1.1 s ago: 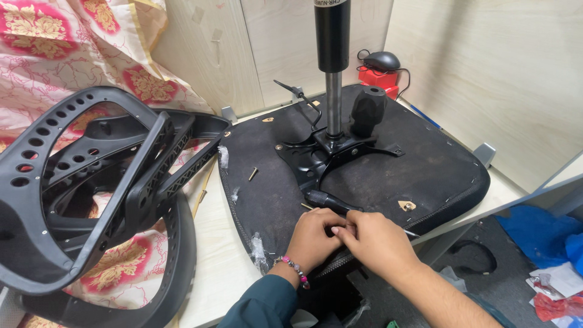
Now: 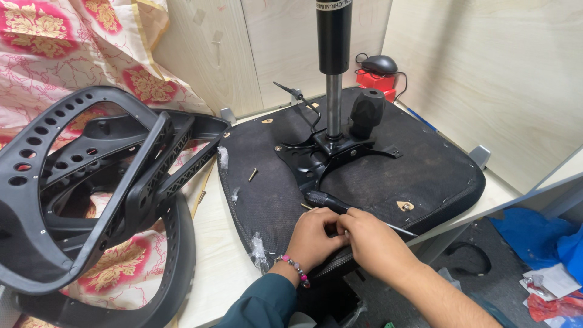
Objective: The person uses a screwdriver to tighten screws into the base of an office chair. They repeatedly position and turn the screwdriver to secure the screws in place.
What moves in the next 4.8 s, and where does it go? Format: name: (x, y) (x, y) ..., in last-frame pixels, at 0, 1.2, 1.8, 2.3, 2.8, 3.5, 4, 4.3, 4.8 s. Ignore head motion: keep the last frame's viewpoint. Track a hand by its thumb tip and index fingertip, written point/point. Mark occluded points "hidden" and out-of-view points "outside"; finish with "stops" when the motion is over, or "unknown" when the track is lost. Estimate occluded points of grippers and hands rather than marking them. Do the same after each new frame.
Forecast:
black-handled screwdriver: (345, 208) (345, 208) (345, 208) (352, 212) (366, 179) (386, 184) (380, 189) (367, 188) (352, 190)
left hand: (350, 237)/(339, 232) (353, 242)/(346, 198) (354, 238)/(346, 224) (354, 234)/(353, 232) (353, 234)/(351, 231) (354, 235)/(349, 228) (355, 236)/(349, 229) stops
right hand: (346, 234)/(341, 233) (350, 236)/(346, 233) (357, 220)/(353, 216) (370, 221)/(371, 218) (372, 199)/(358, 198) (364, 204)/(363, 196) (361, 208)/(365, 179) (349, 198)/(350, 192) (343, 201)/(343, 186)

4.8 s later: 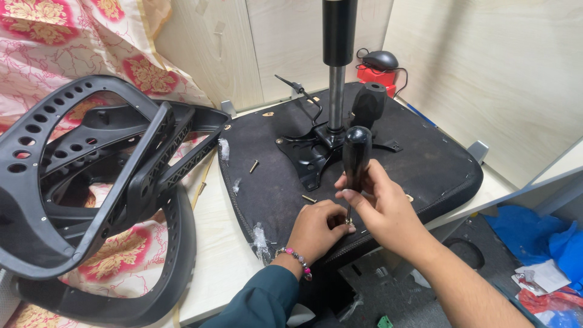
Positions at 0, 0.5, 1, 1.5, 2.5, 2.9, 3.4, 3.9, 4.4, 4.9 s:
black-handled screwdriver: (353, 179) (364, 176) (360, 176) (360, 180) (354, 178) (362, 181) (357, 179) (364, 181) (360, 178) (370, 178)
right hand: (345, 190)/(344, 175) (348, 186)/(351, 182) (349, 184)/(349, 172) (343, 193)/(350, 170) (347, 192)/(353, 170) (341, 185)/(357, 163) (348, 187)/(357, 142) (340, 181)/(364, 168) (349, 186)/(368, 124) (360, 178)/(376, 134)

